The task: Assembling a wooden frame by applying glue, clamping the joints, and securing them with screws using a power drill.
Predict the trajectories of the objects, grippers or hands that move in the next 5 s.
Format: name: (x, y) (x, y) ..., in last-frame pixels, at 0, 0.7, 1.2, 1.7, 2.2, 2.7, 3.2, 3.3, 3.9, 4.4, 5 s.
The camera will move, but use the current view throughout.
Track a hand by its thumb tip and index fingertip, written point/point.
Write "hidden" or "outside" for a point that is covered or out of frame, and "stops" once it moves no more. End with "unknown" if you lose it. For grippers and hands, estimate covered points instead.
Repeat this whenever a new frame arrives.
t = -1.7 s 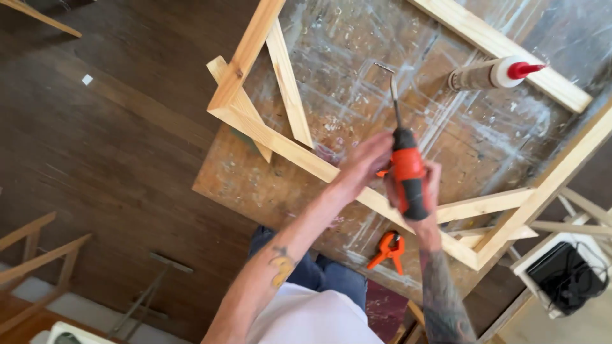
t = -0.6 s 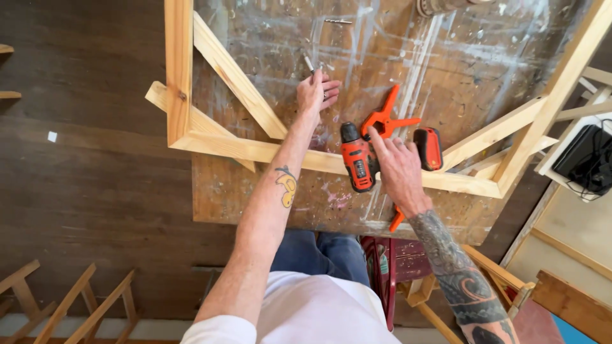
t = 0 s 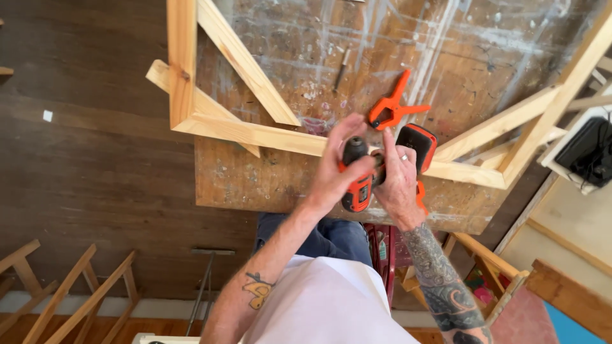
orange and black cordless drill: (363, 178) (288, 188) (283, 212) (320, 274) outside outside outside outside outside outside outside
silver twist drill bit: (351, 7) (351, 7) (359, 85) (373, 235) (398, 329) outside outside outside outside outside outside
left hand: (375, 162)/(359, 116) (280, 178)/(301, 163) (288, 226)/(298, 195) (320, 280)/(334, 239) outside/(378, 323) outside outside outside outside outside outside/(388, 343)
right hand: (379, 165)/(391, 131) (347, 30)/(352, 5) unknown

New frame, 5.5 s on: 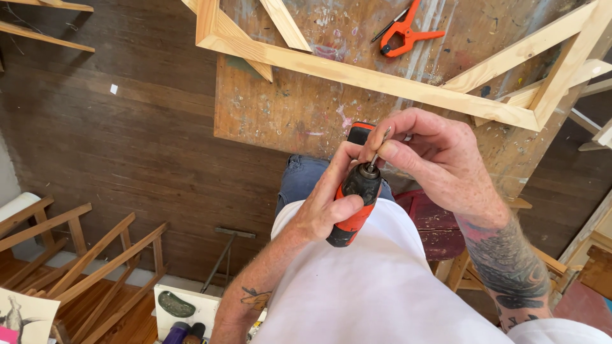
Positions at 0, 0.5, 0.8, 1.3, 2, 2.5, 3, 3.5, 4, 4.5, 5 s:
orange and black cordless drill: (356, 196) (359, 199) (345, 193) (369, 186) (345, 154) outside outside outside stops
silver twist drill bit: (379, 148) (381, 148) (334, 122) (306, 133) (298, 94) hidden hidden hidden hidden hidden hidden
short mitered wooden brace: (285, 23) (285, 23) (285, 23) (285, 23) (285, 23) (285, 23) outside outside outside outside outside
left hand: (360, 199)/(373, 163) (358, 195)/(368, 175) (333, 165)/(350, 159) (320, 137)/(326, 152) (344, 97)/(339, 109) (224, 42)/(229, 37) outside outside outside outside outside
right hand: (384, 145)/(376, 147) (385, 143)/(378, 144) (393, 166)/(381, 128) (358, 152)/(359, 145) (347, 153)/(347, 125) outside outside (286, 17)/outside (275, 27)/(290, 15) (274, 27)/(284, 14) (294, 44)/(293, 35)

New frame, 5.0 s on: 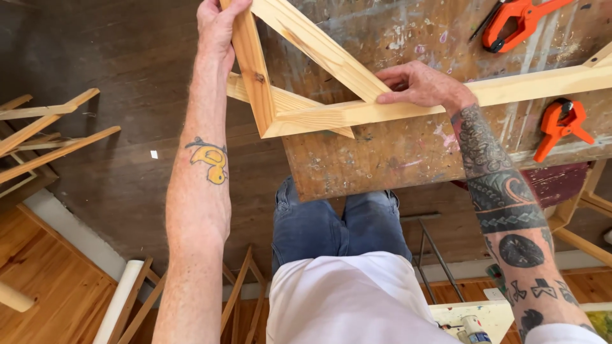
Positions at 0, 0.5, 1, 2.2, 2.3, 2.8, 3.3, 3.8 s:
short mitered wooden brace: (320, 48) (320, 46) (326, 22) (370, 183) (361, 188) (311, 212) (361, 303) outside
white glue bottle with red nozzle: hidden hidden hidden outside outside (515, 270) outside outside
left hand: outside outside (297, 23)/outside (382, 217)/(377, 186) (370, 221)/(367, 192) (318, 242)/(308, 220) outside/(350, 324) outside
right hand: (380, 100)/(367, 83) (380, 100)/(367, 81) (397, 97)/(384, 77) outside outside (492, 261)/(558, 253) outside outside

